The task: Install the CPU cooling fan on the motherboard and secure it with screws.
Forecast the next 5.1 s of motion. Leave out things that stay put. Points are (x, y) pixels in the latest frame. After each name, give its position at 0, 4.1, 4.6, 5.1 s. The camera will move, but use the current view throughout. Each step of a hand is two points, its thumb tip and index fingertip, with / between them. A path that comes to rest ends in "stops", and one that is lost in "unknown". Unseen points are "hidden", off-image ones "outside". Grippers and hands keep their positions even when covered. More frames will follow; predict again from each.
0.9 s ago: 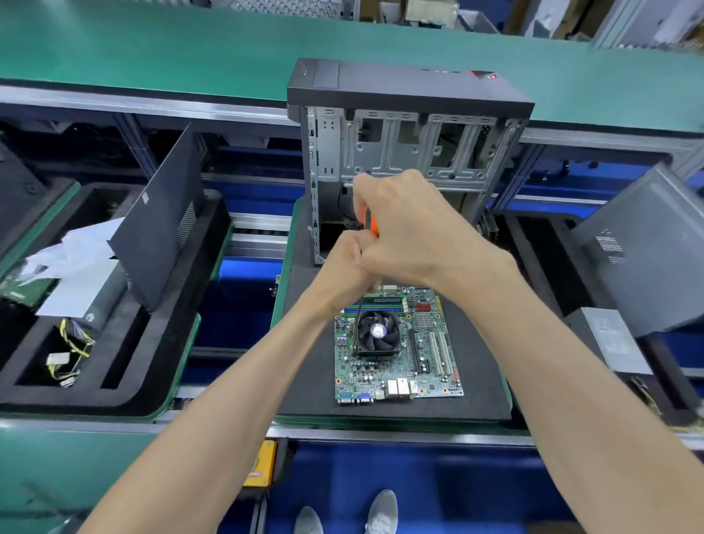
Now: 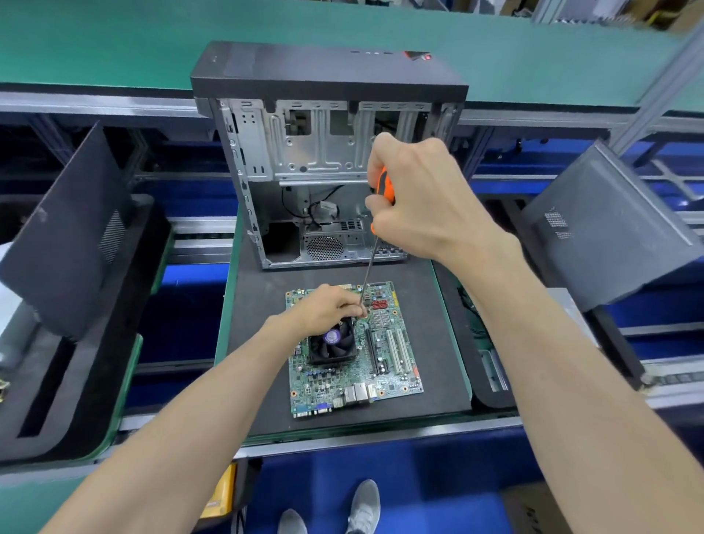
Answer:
orange-handled screwdriver: (378, 229) hidden hidden (369, 253)

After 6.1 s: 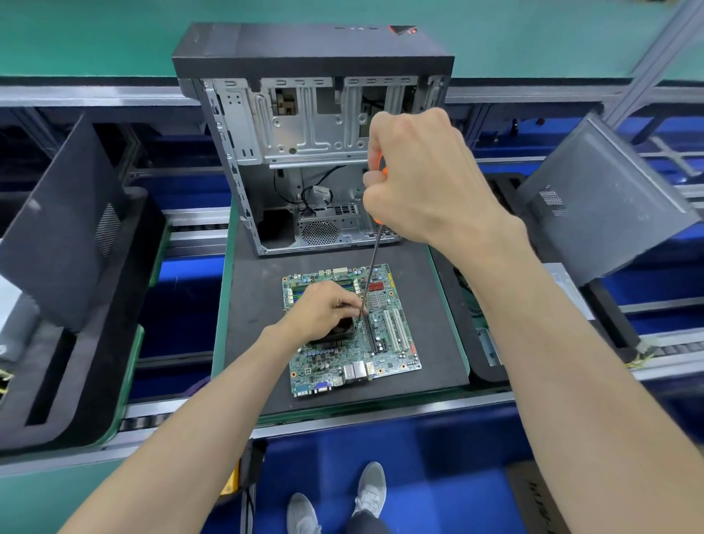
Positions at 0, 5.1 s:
right hand: (382, 174)/(381, 158) (347, 202)/(362, 195)

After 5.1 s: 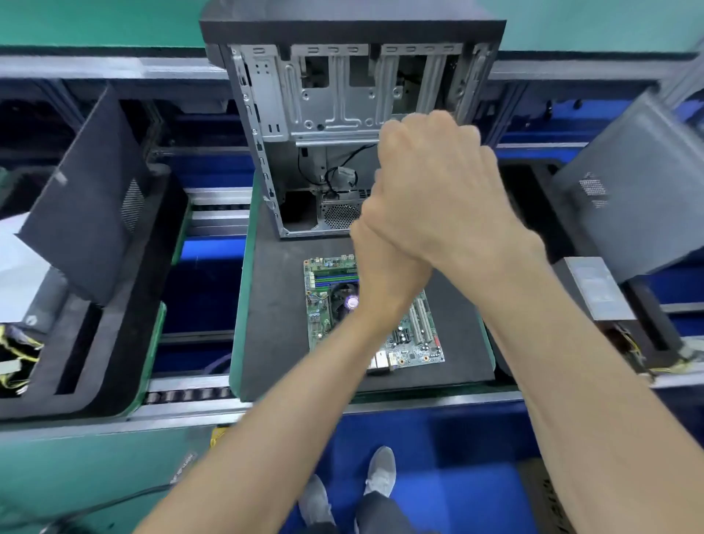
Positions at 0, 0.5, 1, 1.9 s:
orange-handled screwdriver: hidden hidden (411, 229) (328, 205)
right hand: (386, 180)/(408, 172) (419, 158)/(441, 155) (410, 179)/(421, 161) (324, 156)/(333, 146)

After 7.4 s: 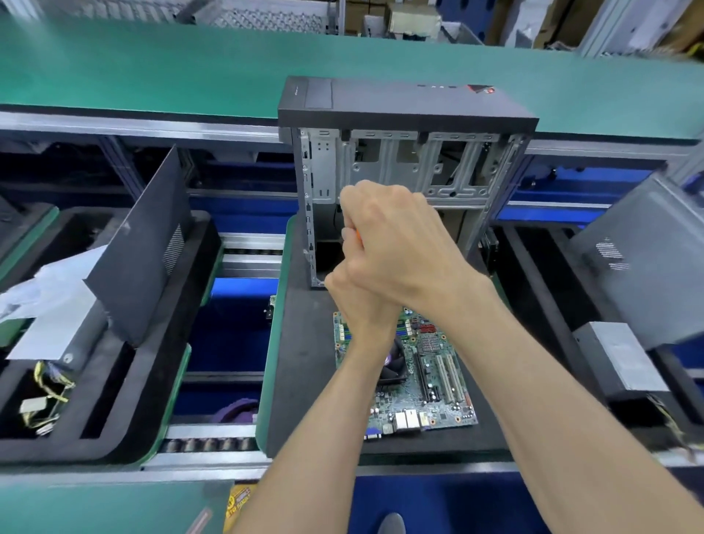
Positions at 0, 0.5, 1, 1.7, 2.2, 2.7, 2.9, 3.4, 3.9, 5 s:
orange-handled screwdriver: hidden hidden (367, 286) (387, 278) (393, 278) (391, 277) (399, 262) (404, 217) (501, 342) (504, 377)
right hand: (352, 231)/(361, 230) (363, 220)/(372, 217) (353, 224)/(359, 217) (381, 234)/(387, 214) (384, 230)/(393, 208) (379, 232)/(391, 208) (384, 197)/(403, 166) (395, 208)/(390, 173) (439, 336)/(430, 329) (422, 384)/(427, 361)

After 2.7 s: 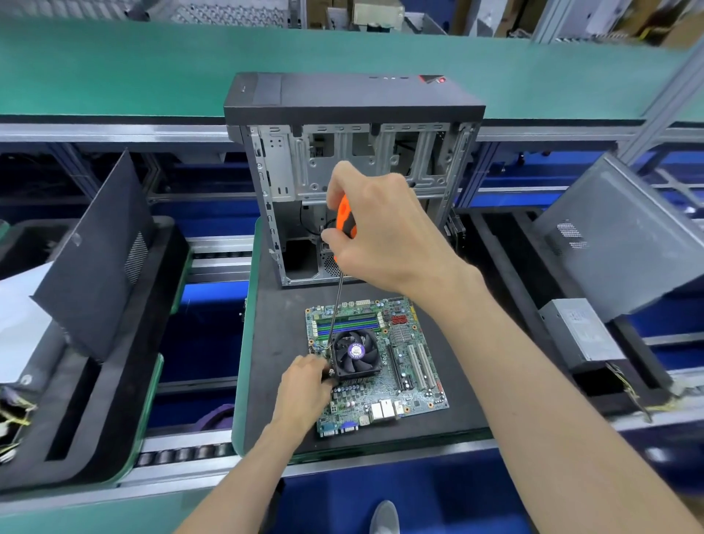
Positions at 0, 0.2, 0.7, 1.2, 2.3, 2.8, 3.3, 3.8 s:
orange-handled screwdriver: (342, 271) (346, 256) (350, 210) (463, 326) (471, 359) (472, 359) (444, 324) (452, 331)
left hand: (329, 378)/(323, 381) (315, 382)/(317, 384) (322, 368)/(331, 365) (362, 383)/(359, 329) (360, 381)/(357, 335) (371, 381)/(365, 322) (376, 376)/(368, 326) (367, 316)/(376, 302)
right hand: (327, 228)/(336, 203) (325, 192)/(341, 160) (339, 203)/(330, 168) (405, 325)/(395, 319) (395, 374)/(399, 351) (395, 368)/(400, 345) (397, 336)/(373, 322) (383, 317)/(365, 274)

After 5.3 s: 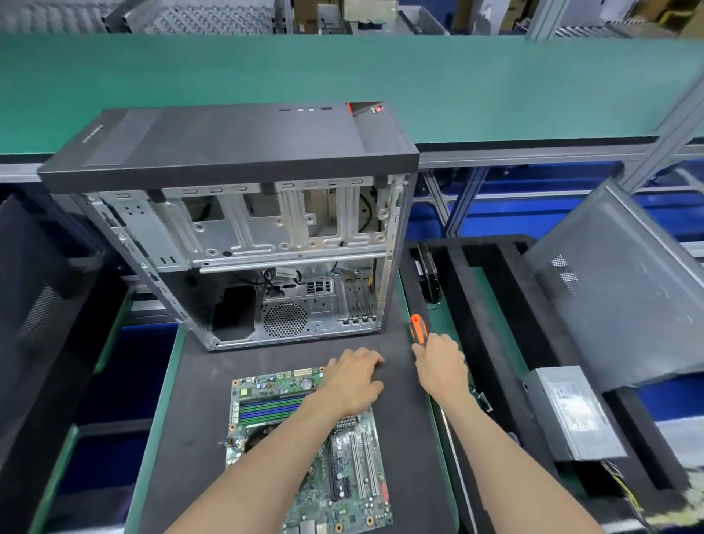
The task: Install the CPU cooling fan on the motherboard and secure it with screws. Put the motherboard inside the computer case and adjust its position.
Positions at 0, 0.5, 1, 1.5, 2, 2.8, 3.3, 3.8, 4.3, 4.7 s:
orange-handled screwdriver: (440, 405) (439, 401) (430, 382) (422, 405) stops
green motherboard with black CPU fan: (313, 451) (313, 451) (313, 451) (314, 451) (315, 451) (307, 436) (283, 456) (283, 467) (339, 443) (363, 440)
left hand: (380, 379)/(381, 356) (374, 375)/(378, 355) (297, 372)/(299, 361) (259, 413)/(233, 390) (269, 432)/(236, 415) (276, 422)/(245, 380) (258, 430)/(281, 362) (258, 429)/(295, 355) (250, 305)/(250, 292) (220, 236)/(251, 242)
right hand: (419, 342)/(430, 350) (414, 343)/(426, 347) (393, 359)/(398, 355) (341, 403)/(375, 397) (340, 410)/(383, 400) (348, 415)/(395, 389) (311, 408)/(329, 364) (297, 434)/(320, 399) (358, 439)/(388, 387) (394, 444)/(416, 385)

